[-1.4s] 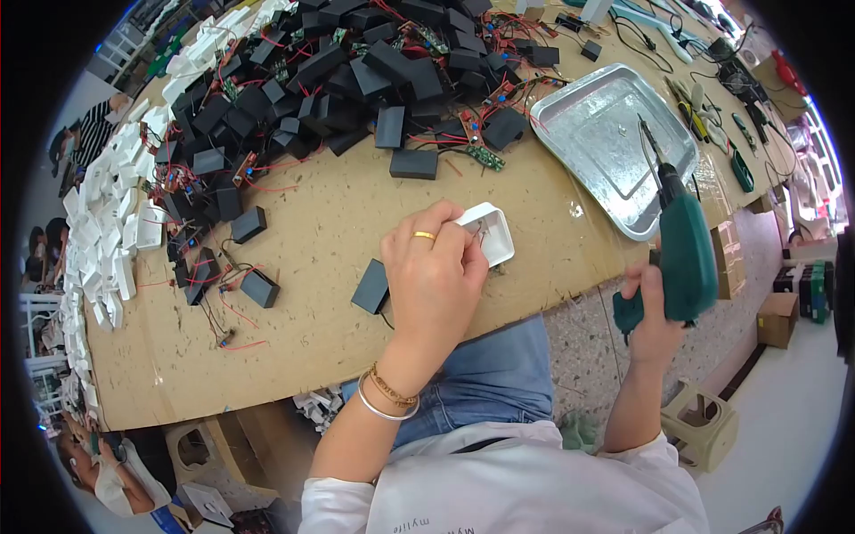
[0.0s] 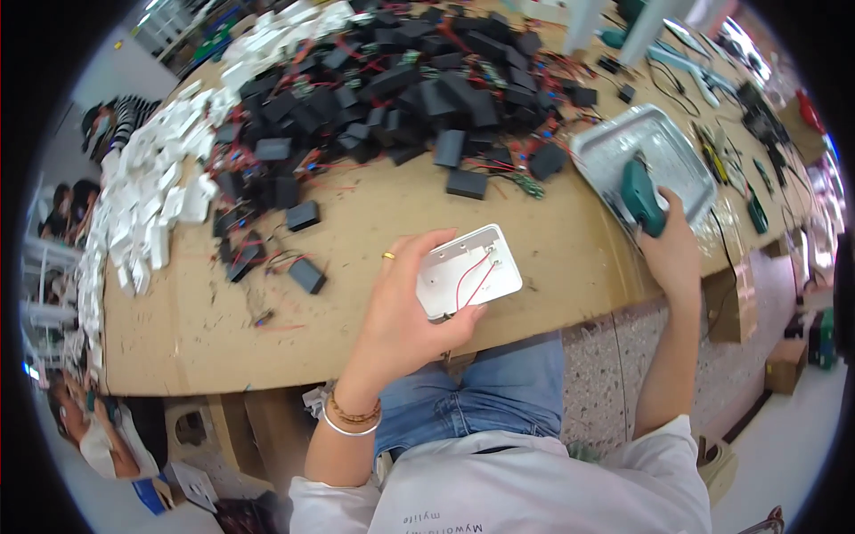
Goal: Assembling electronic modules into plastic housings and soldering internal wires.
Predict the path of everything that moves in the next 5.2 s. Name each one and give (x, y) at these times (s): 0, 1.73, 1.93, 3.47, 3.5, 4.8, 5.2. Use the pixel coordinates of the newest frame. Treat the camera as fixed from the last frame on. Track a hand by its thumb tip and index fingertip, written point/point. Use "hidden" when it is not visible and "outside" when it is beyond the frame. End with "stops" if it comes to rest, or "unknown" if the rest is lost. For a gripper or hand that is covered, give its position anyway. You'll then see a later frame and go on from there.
white plastic housing: hidden (193, 206) (213, 186) (375, 262) stops
black module with wires: (307, 276) (307, 276) (307, 276) (481, 310) (468, 313) (427, 346) (379, 342)
left hand: (468, 306)/(446, 233) (211, 221)/(198, 219) (218, 198)/(205, 196) (462, 279)/(465, 236) (461, 283)/(464, 243) (423, 313)/(429, 317) (435, 301)/(435, 291)
right hand: (642, 227)/(662, 192) (406, 312)/(400, 289) (386, 320)/(379, 295) (483, 265)/(473, 264) (486, 267)/(479, 263) (437, 314)/(425, 295) (456, 280)/(457, 273)

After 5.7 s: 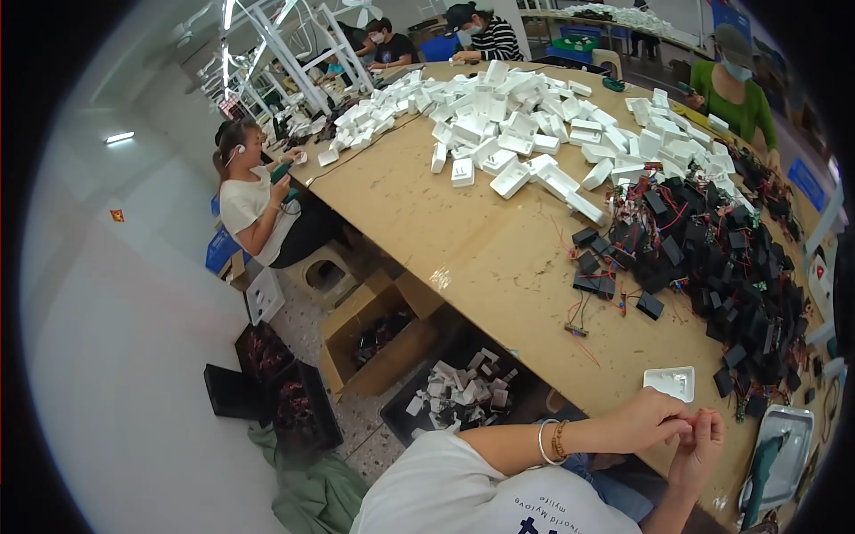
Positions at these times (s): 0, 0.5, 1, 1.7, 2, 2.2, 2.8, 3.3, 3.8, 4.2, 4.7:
green soldering gun: (763, 463) (763, 463) (763, 463) (763, 463) (764, 461) (760, 466) (693, 528) outside (658, 514) (647, 527) (648, 532)
white plastic housing: (669, 383) (672, 386) (695, 402) (688, 400) (698, 398) (692, 405) (692, 402) (690, 400) (695, 402) (701, 379) (698, 383)
black module with wires: (616, 391) (596, 359) (621, 392) (609, 385) (619, 387) (617, 387) (619, 386) (616, 385) (620, 386) (626, 385) (629, 367)
left hand: (684, 428)/(680, 431) (670, 375)/(666, 373) (693, 415)/(698, 410) (677, 411)/(681, 403) (685, 412)/(688, 406) (684, 412)/(686, 406) (682, 413)/(684, 412) (681, 409)/(681, 405) (685, 411)/(685, 407) (687, 408)/(690, 401) (700, 378)/(690, 376)
right hand: (702, 416)/(700, 413) (692, 377)/(718, 358) (690, 418)/(706, 410) (752, 463)/(773, 460) (749, 471)/(777, 470) (741, 484)/(771, 472) (671, 523)/(684, 506) (640, 530)/(656, 517) (632, 510)/(649, 502) (622, 517)/(646, 509) (623, 523)/(642, 515)

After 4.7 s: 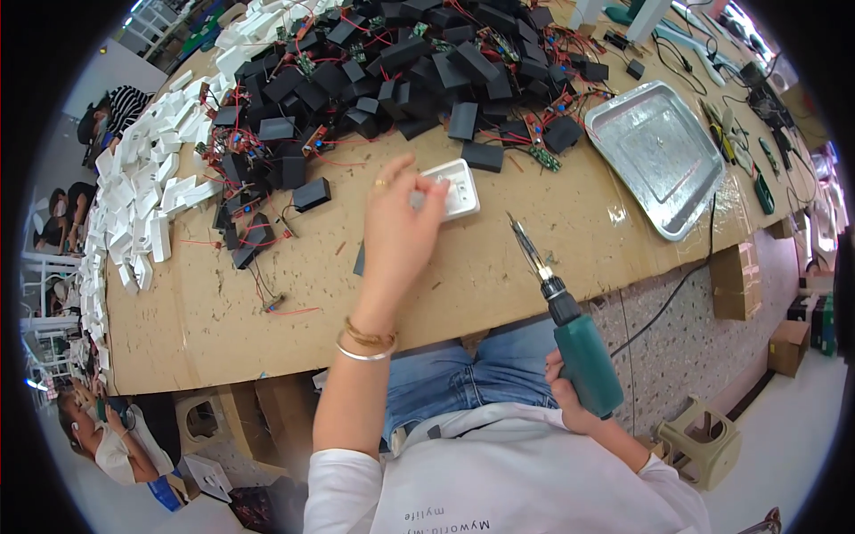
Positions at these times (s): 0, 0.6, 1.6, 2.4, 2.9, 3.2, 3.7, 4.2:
green soldering gun: (584, 358) (576, 366) (565, 336) (567, 332) (561, 328) (557, 332) (571, 356) (603, 385)
white plastic housing: (448, 191) (479, 218) (485, 218) (489, 219) stops
black module with wires: (361, 260) (372, 270) (375, 273) stops
left hand: (441, 186)/(430, 195) (476, 228)/(469, 226) (479, 225)/(466, 219) stops
right hand: (541, 382)/(555, 354) (538, 388)/(554, 359) (526, 369)/(549, 333) (530, 365)/(548, 334) (528, 363)/(546, 340) (518, 371)/(542, 344) (535, 388)/(558, 352) (564, 412)/(575, 369)

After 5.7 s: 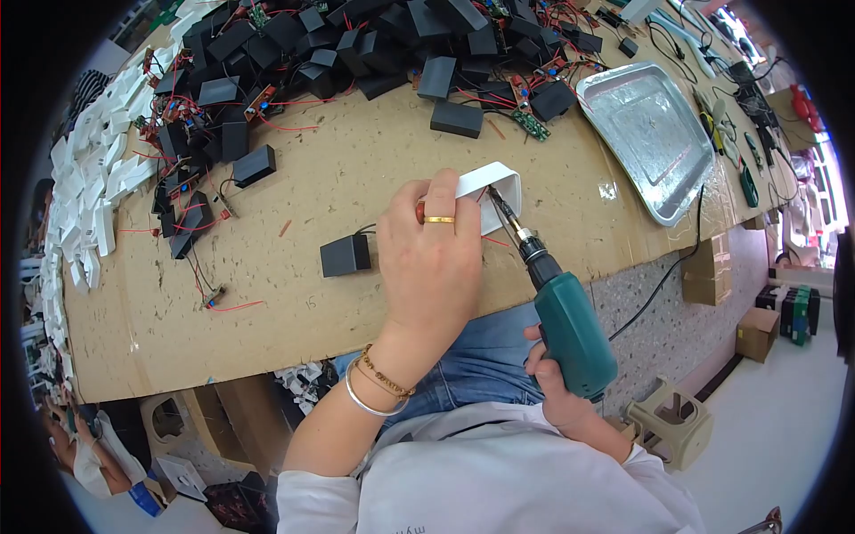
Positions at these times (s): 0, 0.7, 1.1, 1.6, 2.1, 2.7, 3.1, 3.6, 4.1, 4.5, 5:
green soldering gun: (572, 327) (574, 325) (607, 387) (607, 378) (611, 372) (608, 370) (602, 373) (583, 368) (578, 365) (570, 355) (564, 341)
left hand: (467, 219)/(460, 211) (464, 218)/(457, 212) (463, 223)/(456, 209) (464, 225)/(457, 207) (457, 271)/(461, 256) (482, 232)/(472, 223) (470, 225)/(462, 224) (468, 229)/(467, 228) unknown
right hand: (528, 363)/(537, 329) (526, 363)/(537, 339) (548, 412)/(557, 369) (558, 408)/(559, 371) (562, 401)/(570, 358) (558, 400)/(562, 359) (550, 405)/(561, 358) (531, 401)/(559, 349) (529, 400)/(557, 350) (522, 391)/(554, 345) (519, 377)/(545, 335)

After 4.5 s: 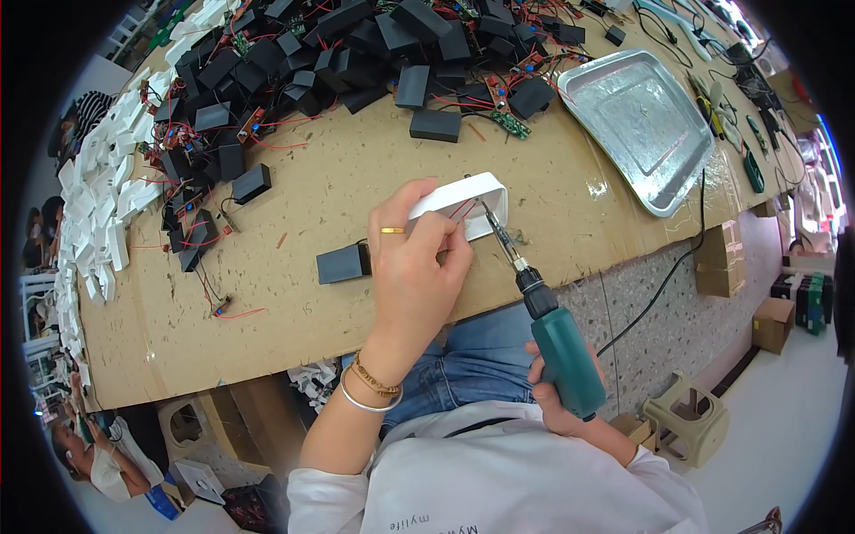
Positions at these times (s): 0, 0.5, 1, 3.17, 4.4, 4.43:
green soldering gun: (565, 354) (559, 339) (559, 335) (571, 342) (616, 344) (614, 342)
black module with wires: (342, 264) (341, 264) (342, 264) hidden (325, 263) (324, 263)
right hand: (516, 391)/(549, 343) (514, 377)/(540, 333) (507, 378)/(534, 337) (523, 382)/(541, 351) (578, 385)/(566, 334) (578, 384)/(567, 332)

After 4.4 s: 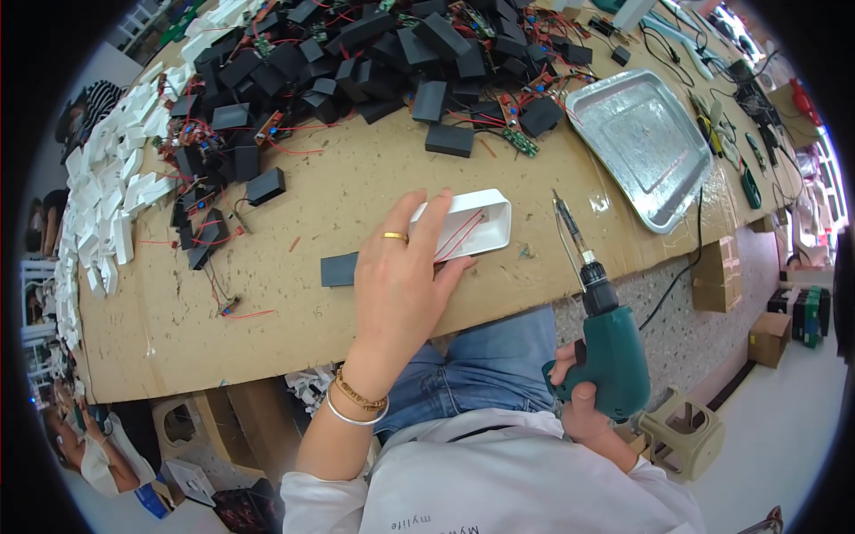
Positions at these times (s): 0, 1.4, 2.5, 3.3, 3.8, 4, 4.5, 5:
green soldering gun: (613, 354) (613, 298) (625, 301) (641, 282) (602, 276) (605, 268) (687, 321) (682, 322)
white plastic housing: hidden (119, 203) (405, 167) stops
black module with wires: (265, 186) (265, 186) (265, 186) (290, 225) (381, 310) (370, 309) (459, 258) (551, 68)
left hand: (457, 264)/(441, 194) (129, 213)/(111, 201) (245, 226)/(239, 209) (235, 204)/(264, 187) (334, 240)/(341, 233) (351, 275)/(351, 269) (463, 126)/(490, 159) (582, 20)/(572, 10)
right hand: (579, 392)/(568, 344) (582, 327)/(575, 295) (597, 335)/(598, 285) (556, 321)/(592, 250) (526, 307)/(548, 257) (533, 302)/(555, 252) (634, 314)/(663, 278) (641, 319)/(662, 289)

